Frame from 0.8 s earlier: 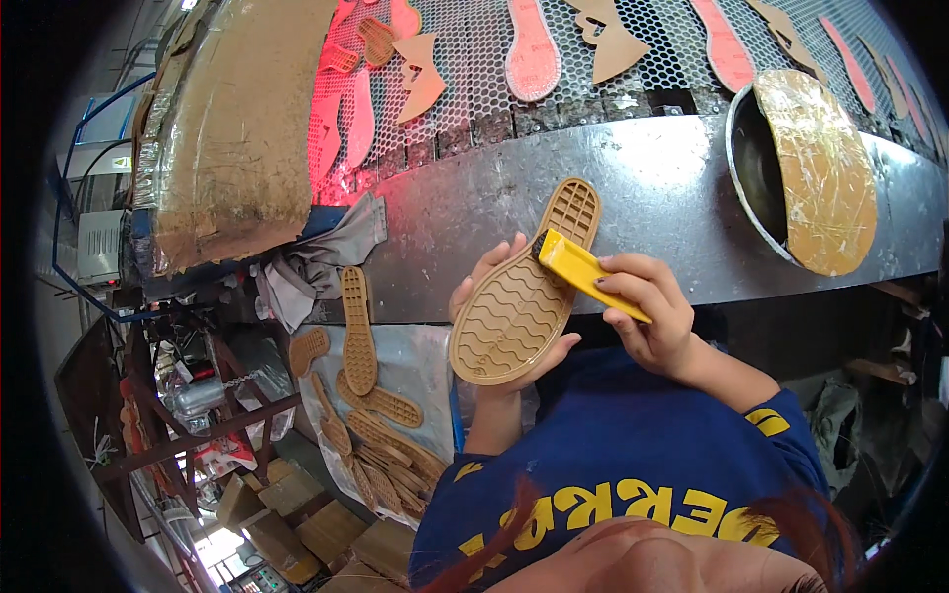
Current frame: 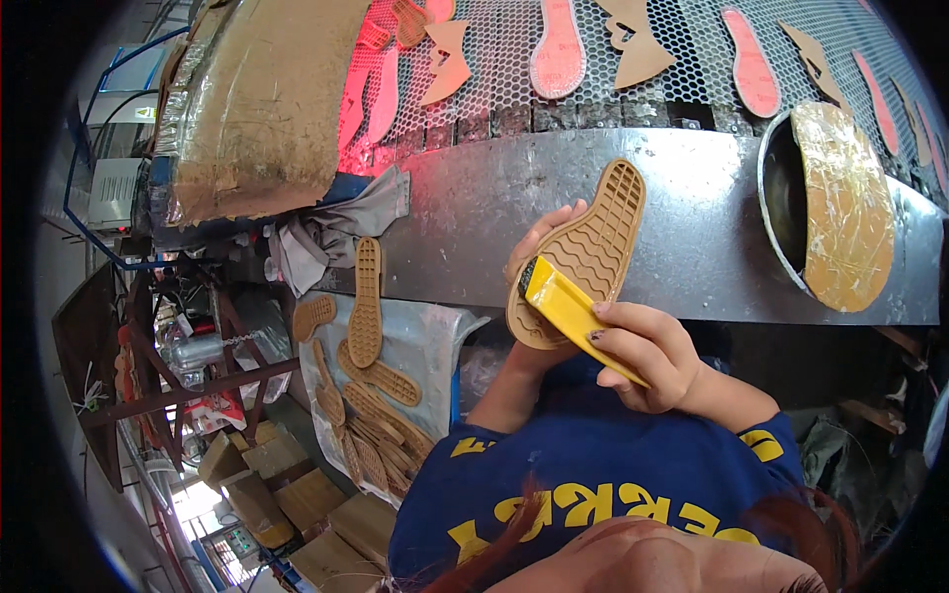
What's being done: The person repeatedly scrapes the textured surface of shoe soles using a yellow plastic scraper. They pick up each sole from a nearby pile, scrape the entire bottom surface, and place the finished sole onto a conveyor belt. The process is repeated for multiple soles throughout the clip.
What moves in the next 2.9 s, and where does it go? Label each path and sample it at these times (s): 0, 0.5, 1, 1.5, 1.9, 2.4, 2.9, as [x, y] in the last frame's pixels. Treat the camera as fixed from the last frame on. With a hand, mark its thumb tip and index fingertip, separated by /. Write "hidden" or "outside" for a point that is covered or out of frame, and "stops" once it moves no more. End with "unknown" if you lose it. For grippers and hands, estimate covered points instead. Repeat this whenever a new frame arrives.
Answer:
tan rubber shoe sole: [587, 255] [606, 262] [569, 243] [565, 257] [563, 259] [561, 262] [568, 266]
yellow plastic scraper brush: [578, 317] [589, 334] [694, 240] [601, 192] [622, 203] [610, 201] [599, 258]
left hand: [615, 312]/[537, 229] [611, 317]/[561, 211] [483, 242]/[534, 171] [520, 177]/[598, 182] [535, 175]/[601, 181] [532, 173]/[600, 178] [525, 180]/[590, 175]
right hand: [589, 380]/[600, 332] [619, 384]/[616, 348] [754, 259]/[738, 221] [622, 217]/[613, 197] [628, 215]/[612, 196] [610, 202]/[604, 190] [602, 263]/[592, 249]

